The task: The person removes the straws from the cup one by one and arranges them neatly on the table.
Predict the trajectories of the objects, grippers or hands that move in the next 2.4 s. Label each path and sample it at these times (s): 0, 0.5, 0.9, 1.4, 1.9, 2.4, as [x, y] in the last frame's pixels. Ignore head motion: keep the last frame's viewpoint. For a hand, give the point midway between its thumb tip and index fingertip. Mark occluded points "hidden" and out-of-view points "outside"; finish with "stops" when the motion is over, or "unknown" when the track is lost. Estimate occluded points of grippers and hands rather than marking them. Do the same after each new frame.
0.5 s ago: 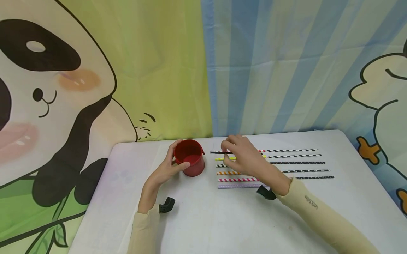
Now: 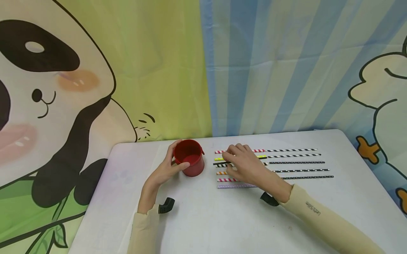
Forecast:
solid black straw: [240, 162] [254, 165] [272, 167] [288, 170] [301, 179] hidden
right hand: [228, 163] [238, 167] [259, 170] [276, 172] [287, 182] unknown

